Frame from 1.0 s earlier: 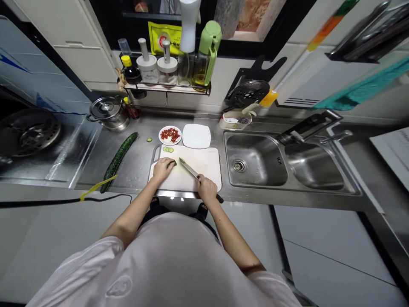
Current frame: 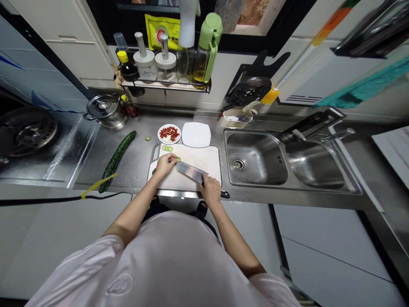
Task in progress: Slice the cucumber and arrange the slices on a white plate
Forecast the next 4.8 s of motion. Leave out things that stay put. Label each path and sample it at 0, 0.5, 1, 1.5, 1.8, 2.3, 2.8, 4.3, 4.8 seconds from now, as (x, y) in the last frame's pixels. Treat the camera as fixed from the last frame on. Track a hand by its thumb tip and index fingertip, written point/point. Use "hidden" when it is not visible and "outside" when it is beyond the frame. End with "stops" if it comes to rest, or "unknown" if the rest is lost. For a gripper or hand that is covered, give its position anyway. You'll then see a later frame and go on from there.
kitchen cleaver with black handle: (197, 176) (200, 176) (200, 176) (200, 176) (200, 177) (201, 176) (200, 175) (183, 171) (183, 171)
thin cucumber slice: (178, 159) (172, 151) stops
left hand: (177, 160)/(177, 158) (169, 152)/(169, 149) (169, 150)/(171, 148) (171, 152)/(173, 149) (171, 152)/(173, 149) (170, 151)/(173, 149) (167, 150)/(169, 148) (173, 163)/(174, 161) (173, 163)/(174, 162)
right hand: (202, 184)/(203, 175) (204, 184)/(206, 176) (204, 184)/(206, 176) (204, 184)/(206, 176) (204, 184)/(205, 177) (204, 184)/(206, 177) (204, 181)/(205, 176) (186, 175)/(186, 175) (185, 176)/(186, 176)

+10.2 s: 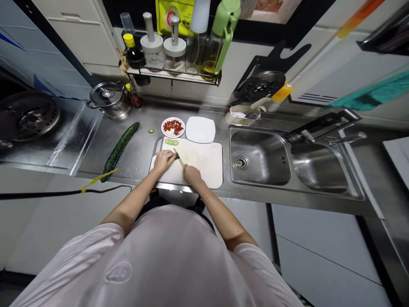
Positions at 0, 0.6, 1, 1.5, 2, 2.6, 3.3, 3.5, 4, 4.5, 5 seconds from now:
kitchen cleaver with black handle: (182, 164) (181, 163) (184, 167) (181, 162) (182, 164) (183, 165) (183, 165) (183, 167) (186, 171) (191, 171) (197, 167)
short cut cucumber piece: (174, 157) (173, 158) (173, 158) (173, 160) (174, 160) (173, 160) (173, 164) stops
right hand: (186, 170)/(185, 169) (186, 170)/(185, 168) (188, 175)/(187, 175) (186, 170)/(184, 169) (187, 173)/(186, 172) (189, 175)/(187, 173) (188, 175)/(186, 172) (189, 177)/(187, 175) (190, 179)/(189, 178) (193, 177)/(194, 177) (200, 173)/(203, 169)

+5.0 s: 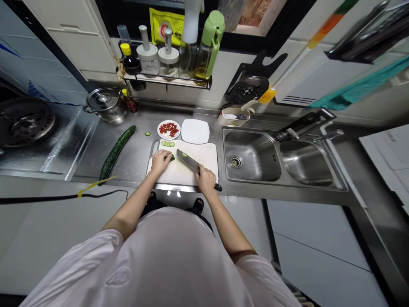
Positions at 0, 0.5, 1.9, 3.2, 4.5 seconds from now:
kitchen cleaver with black handle: (194, 166) (195, 170) (199, 170) (198, 168) (182, 165)
thin cucumber slice: (184, 155) (181, 158) (175, 145) stops
left hand: (171, 155)/(172, 154) (183, 160)/(183, 155) (173, 144)/(173, 143) (168, 153)/(169, 151) (172, 158)/(173, 157)
right hand: (197, 172)/(199, 168) (198, 176)/(200, 168) (203, 178)/(204, 172) (202, 174)/(203, 170) (186, 171)/(186, 170)

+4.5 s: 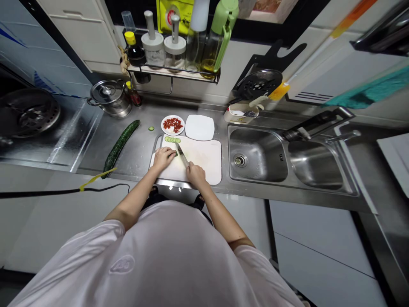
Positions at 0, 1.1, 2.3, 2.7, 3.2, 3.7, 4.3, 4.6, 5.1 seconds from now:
kitchen cleaver with black handle: (185, 162) (184, 163) (181, 158) (183, 162) (179, 155) stops

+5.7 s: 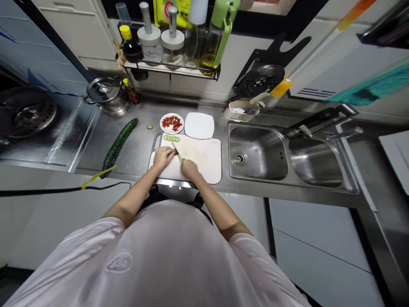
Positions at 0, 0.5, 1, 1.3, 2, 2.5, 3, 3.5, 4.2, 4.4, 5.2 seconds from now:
kitchen cleaver with black handle: (180, 158) (180, 159) (178, 156) (179, 159) (179, 157) (179, 157) (181, 161) (182, 164) (183, 166) (183, 166) (186, 170)
right hand: (184, 165)/(182, 164) (184, 166)/(183, 166) (183, 163)/(181, 162) (184, 166)/(182, 165) (183, 165)/(181, 163) (184, 165)/(182, 164) (185, 167)/(183, 167) (186, 172)/(185, 171) (188, 175)/(187, 174) (188, 176)/(187, 175) (190, 178)/(190, 177)

